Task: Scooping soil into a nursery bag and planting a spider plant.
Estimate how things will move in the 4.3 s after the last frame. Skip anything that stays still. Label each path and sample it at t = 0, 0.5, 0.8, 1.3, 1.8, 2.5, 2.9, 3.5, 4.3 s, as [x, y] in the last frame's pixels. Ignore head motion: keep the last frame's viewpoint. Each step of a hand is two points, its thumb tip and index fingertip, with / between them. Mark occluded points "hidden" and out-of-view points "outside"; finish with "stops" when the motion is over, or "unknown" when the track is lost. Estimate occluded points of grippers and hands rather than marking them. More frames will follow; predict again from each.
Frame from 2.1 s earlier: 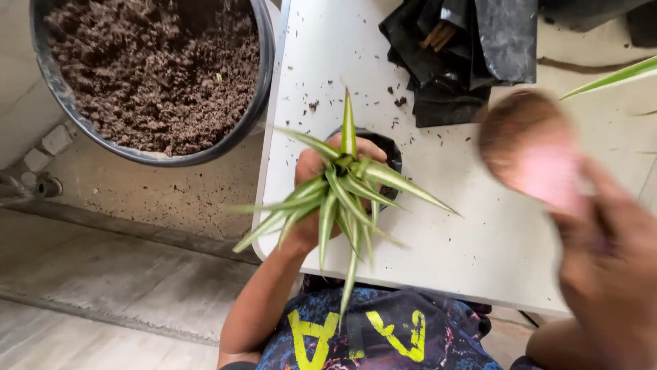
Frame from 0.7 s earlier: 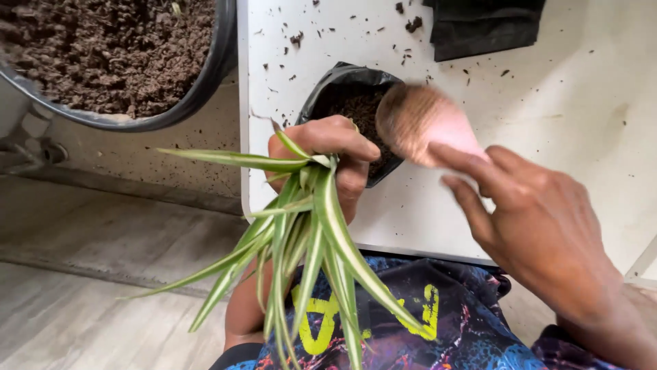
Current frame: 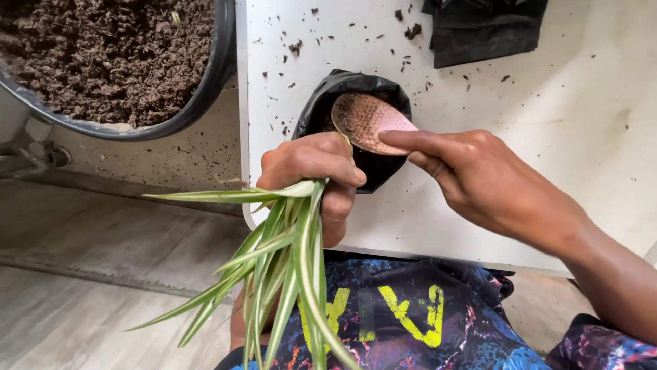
pink plastic scoop: [382, 126] [394, 138] [310, 39] outside outside [151, 2] [154, 32] [126, 64] [166, 20]
striped spider plant: [298, 221] [293, 214] [321, 248] [313, 226] [302, 209] [329, 213] [335, 204] [331, 214] [345, 207]
left hand: [347, 191]/[359, 181] [343, 172]/[355, 174] [335, 221]/[378, 202] [321, 201]/[361, 182] [318, 185]/[346, 167] [349, 191]/[361, 171] [346, 183]/[363, 161] [345, 191]/[360, 172] [356, 191]/[367, 168]
right hand: [411, 159]/[380, 138] [448, 168]/[412, 156] [371, 73]/[334, 54] outside unknown

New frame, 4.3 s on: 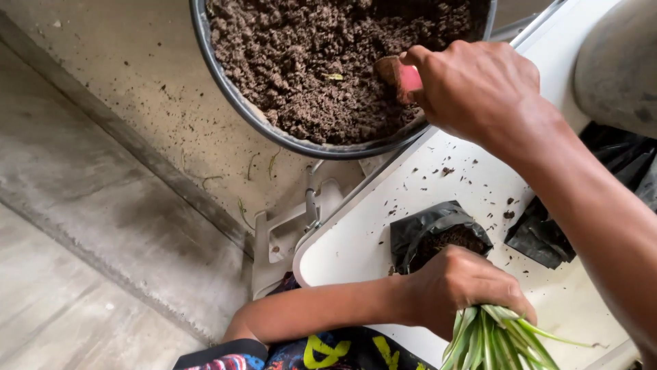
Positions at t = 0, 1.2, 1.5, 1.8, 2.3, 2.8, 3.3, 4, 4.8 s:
pink plastic scoop: [400, 75] [546, 158] [533, 261] [498, 265] [502, 265] [501, 262] [498, 270] [481, 291] [485, 289]
striped spider plant: [491, 329] [495, 331] [487, 311] [496, 331] outside [506, 366] [515, 362] [517, 326] [514, 330]
left hand: [523, 331]/[533, 318] [543, 350]/[554, 324] [531, 295]/[538, 303] [555, 322]/[543, 311] [550, 361]/[529, 344] [565, 359]/[541, 343] [571, 354]/[552, 340] [568, 313]/[567, 314] [567, 323]/[548, 312]
right hand: [440, 76]/[418, 46] [547, 187]/[568, 138] [528, 289]/[553, 246] [495, 296]/[521, 261] [528, 305]/[520, 279] [527, 298]/[522, 275] [509, 311]/[522, 283] [497, 344]/[470, 296] [515, 342]/[486, 305]

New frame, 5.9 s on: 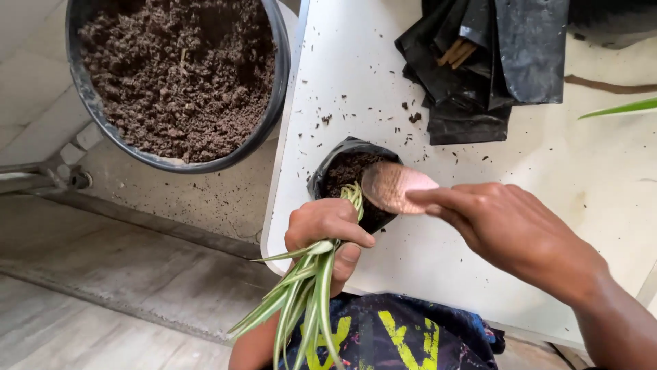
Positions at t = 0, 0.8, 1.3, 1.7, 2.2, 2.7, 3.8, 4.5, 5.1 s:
pink plastic scoop: [400, 190] [366, 184] [369, 116] [319, 105] [161, 158] [352, 124] [381, 183] [371, 180] [382, 182]
striped spider plant: [316, 267] [302, 269] [301, 262] [297, 264] [303, 274] [303, 270] [323, 269] [313, 264] [318, 256]
left hand: [360, 239]/[372, 246] [342, 246]/[359, 247] [339, 241]/[356, 244] [338, 241]/[357, 245] [339, 249]/[358, 253] [339, 247]/[359, 248] [355, 268]/[377, 257] [346, 260]/[370, 252] [351, 242]/[368, 233]
right hand: [423, 216]/[409, 200] [390, 202]/[381, 176] [390, 144]/[396, 130] [353, 135]/[353, 117] [274, 144]/[220, 139] [381, 150]/[378, 140] [416, 214]/[391, 188] [422, 205]/[382, 174] [408, 213]/[390, 185]

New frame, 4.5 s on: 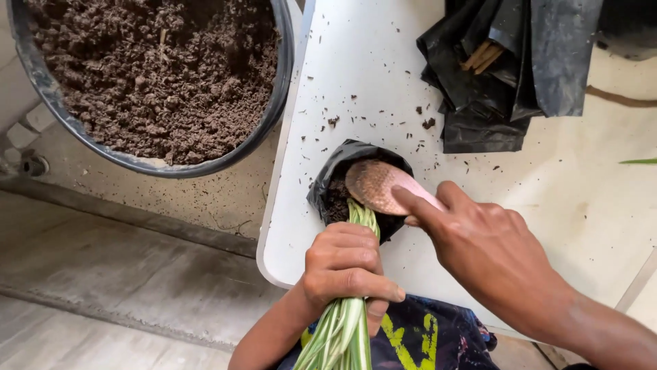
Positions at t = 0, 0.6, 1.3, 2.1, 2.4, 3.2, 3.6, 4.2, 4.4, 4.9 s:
pink plastic scoop: [388, 190] [397, 191] [384, 183] [389, 195] [398, 189] [444, 201] [425, 217] [404, 248] [421, 229] [432, 207]
striped spider plant: [347, 306] [355, 295] [353, 300] [345, 285] [333, 280] [350, 249] [349, 252] [344, 253] [344, 253] [351, 244]
left hand: [391, 308]/[409, 291] [395, 287]/[407, 268] [396, 289]/[409, 280] [391, 262]/[403, 255] [383, 252]/[391, 249] [402, 220]/[413, 214] [405, 220]/[415, 215] [402, 223]/[408, 211] stops
right hand: [443, 220]/[400, 184] [425, 226]/[406, 194] [431, 223]/[395, 189] [408, 241]/[396, 202] [409, 239]/[400, 200] [460, 247]/[449, 214] [451, 256]/[427, 226] [449, 269]/[413, 262] [473, 255]/[437, 250] [452, 239]/[441, 227]

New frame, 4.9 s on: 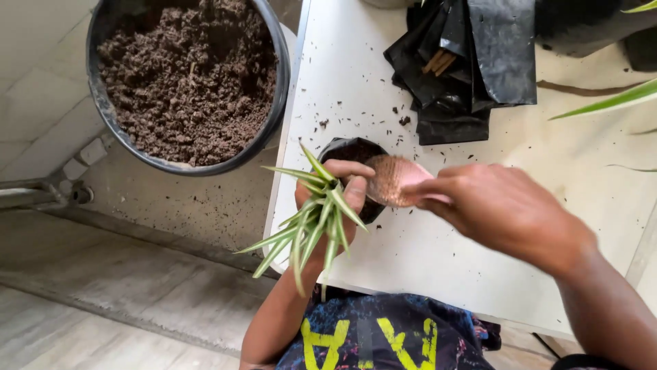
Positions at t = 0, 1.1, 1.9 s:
pink plastic scoop: [400, 182] [401, 123] [415, 155]
striped spider plant: [324, 201] [358, 194] [358, 194]
left hand: [362, 180]/[370, 174] [338, 200]/[319, 165] [394, 194]/[376, 179]
right hand: [417, 206]/[411, 200] [388, 173]/[413, 114] [389, 162]/[421, 114]

